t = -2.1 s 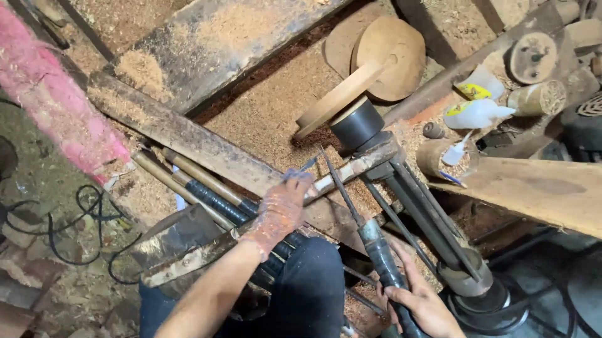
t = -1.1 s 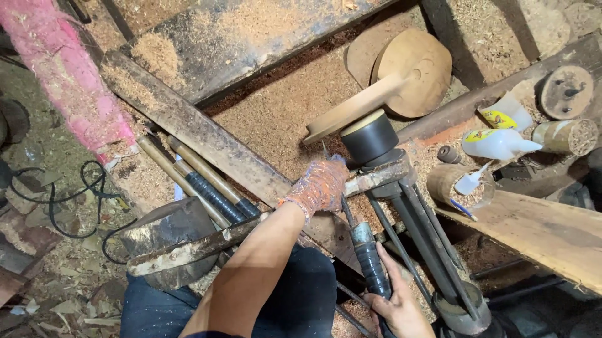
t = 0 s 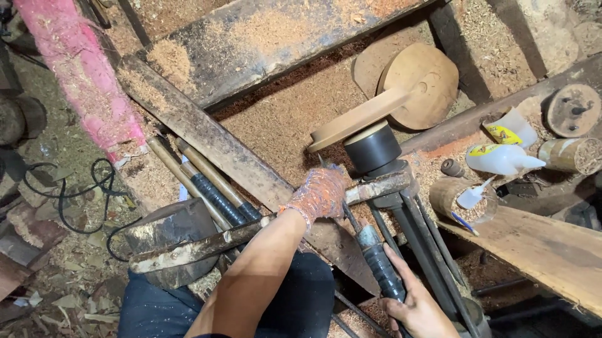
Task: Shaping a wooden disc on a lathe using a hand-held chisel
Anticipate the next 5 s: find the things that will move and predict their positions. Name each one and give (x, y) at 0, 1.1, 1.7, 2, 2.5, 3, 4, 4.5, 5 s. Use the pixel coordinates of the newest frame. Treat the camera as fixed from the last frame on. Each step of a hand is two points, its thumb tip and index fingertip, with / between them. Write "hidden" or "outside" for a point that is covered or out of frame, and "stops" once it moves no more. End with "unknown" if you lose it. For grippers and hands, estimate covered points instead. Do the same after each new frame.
long chisel with black wrapped handle: (367, 238) (371, 233) (364, 237) (360, 238) (357, 242) (356, 243) (362, 238) stops
left hand: (337, 207)/(334, 192) (341, 205)/(330, 197) (345, 213)/(331, 193) (340, 204)/(334, 187) (340, 213)/(332, 187) (334, 202)/(332, 197) (344, 210)/(334, 191) (343, 214)/(332, 196) (343, 219)/(331, 194)
right hand: (380, 301)/(385, 246) (399, 296)/(389, 241) (380, 304)/(383, 247) (373, 306)/(378, 249) (351, 307)/(372, 258) (351, 308)/(369, 258) (367, 305)/(376, 252) (374, 302)/(377, 249) (382, 303)/(380, 248)

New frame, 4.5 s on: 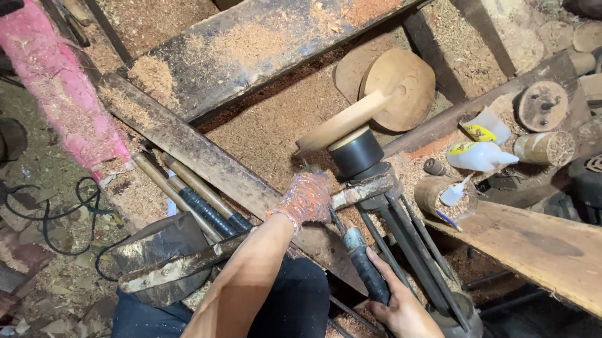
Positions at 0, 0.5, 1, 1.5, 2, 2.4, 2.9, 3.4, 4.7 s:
left hand: (331, 218)/(320, 201) (332, 223)/(318, 199) (333, 221)/(317, 203) (332, 222)/(319, 197) (333, 222)/(318, 200) (331, 221)/(318, 199) (331, 221)/(316, 201) (320, 207)/(317, 199) (329, 215)/(316, 200)
right hand: (365, 302)/(365, 251) (372, 302)/(368, 249) (381, 302)/(370, 246) (380, 302)/(372, 244) (382, 298)/(372, 244) (381, 297)/(371, 242) (367, 307)/(366, 249) (353, 307)/(361, 256) (366, 307)/(362, 253)

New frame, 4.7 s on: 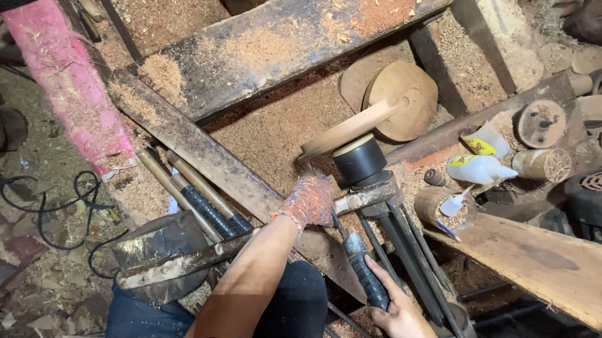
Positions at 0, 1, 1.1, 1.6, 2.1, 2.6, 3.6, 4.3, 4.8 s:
left hand: (334, 219)/(320, 204) (336, 226)/(323, 200) (336, 225)/(323, 200) (336, 224)/(324, 202) (332, 224)/(321, 205) (324, 215)/(322, 206) (326, 216)/(322, 207) (322, 210)/(321, 207) (334, 226)/(326, 199)
right hand: (368, 312)/(365, 259) (379, 306)/(371, 253) (380, 305)/(372, 253) (386, 305)/(373, 251) (368, 310)/(363, 260) (349, 312)/(358, 268) (352, 313)/(360, 265) (367, 307)/(360, 260) (372, 306)/(363, 258)

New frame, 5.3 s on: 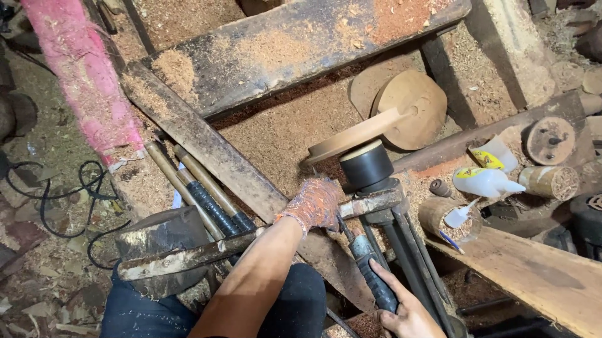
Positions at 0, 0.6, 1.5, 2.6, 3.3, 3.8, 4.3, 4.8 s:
left hand: (340, 232)/(329, 202) (339, 232)/(333, 203) (339, 231)/(331, 201) (330, 218)/(327, 211) (338, 230)/(329, 204) (337, 227)/(326, 209) (339, 231)/(324, 209) (339, 232)/(324, 207)
right hand: (377, 310)/(370, 262) (381, 311)/(373, 260) (380, 311)/(371, 260) (364, 319)/(361, 273) (371, 316)/(366, 266) (377, 312)/(369, 263) (382, 311)/(371, 261) (387, 310)/(373, 259)

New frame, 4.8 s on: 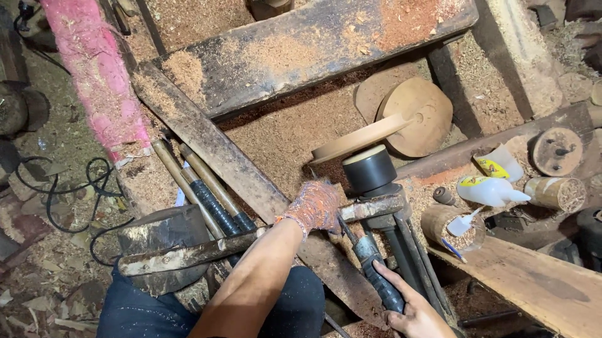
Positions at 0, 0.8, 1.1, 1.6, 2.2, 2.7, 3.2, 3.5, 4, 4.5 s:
long chisel with black wrapped handle: (365, 248) (355, 252) (351, 254) (354, 253) (357, 251) (358, 250) (361, 249) stops
left hand: (341, 234)/(326, 208) (334, 230)/(330, 206) (333, 223)/(328, 207) (335, 224)/(332, 206) (338, 229)/(327, 209) (338, 232)/(331, 205) (340, 232)/(331, 204) (340, 234)/(325, 211) (340, 234)/(327, 209) (339, 228)/(325, 209)
right hand: (387, 315)/(375, 262) (364, 319)/(362, 271) (350, 322)/(357, 276) (357, 318)/(360, 275) (366, 319)/(362, 271) (372, 317)/(367, 269) (374, 310)/(368, 268) (376, 311)/(368, 266) (378, 312)/(369, 263) (381, 310)/(370, 263)

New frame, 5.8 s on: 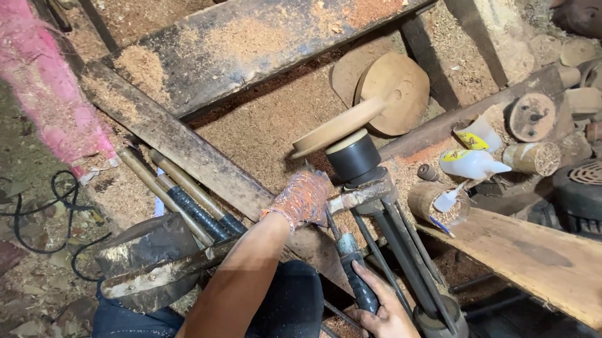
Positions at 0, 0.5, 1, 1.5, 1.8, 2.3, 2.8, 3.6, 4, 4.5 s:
left hand: (319, 211)/(315, 204) (324, 217)/(314, 205) (331, 223)/(314, 197) (328, 221)/(313, 204) (330, 225)/(311, 204) (326, 225)/(317, 195) (326, 219)/(314, 201) (329, 224)/(315, 200) stops
right hand: (355, 309)/(353, 266) (366, 306)/(354, 260) (373, 305)/(359, 259) (374, 302)/(359, 257) (377, 301)/(361, 257) (368, 311)/(353, 259) (360, 306)/(354, 260) (372, 305)/(355, 257) (372, 301)/(356, 256) (377, 299)/(360, 255)

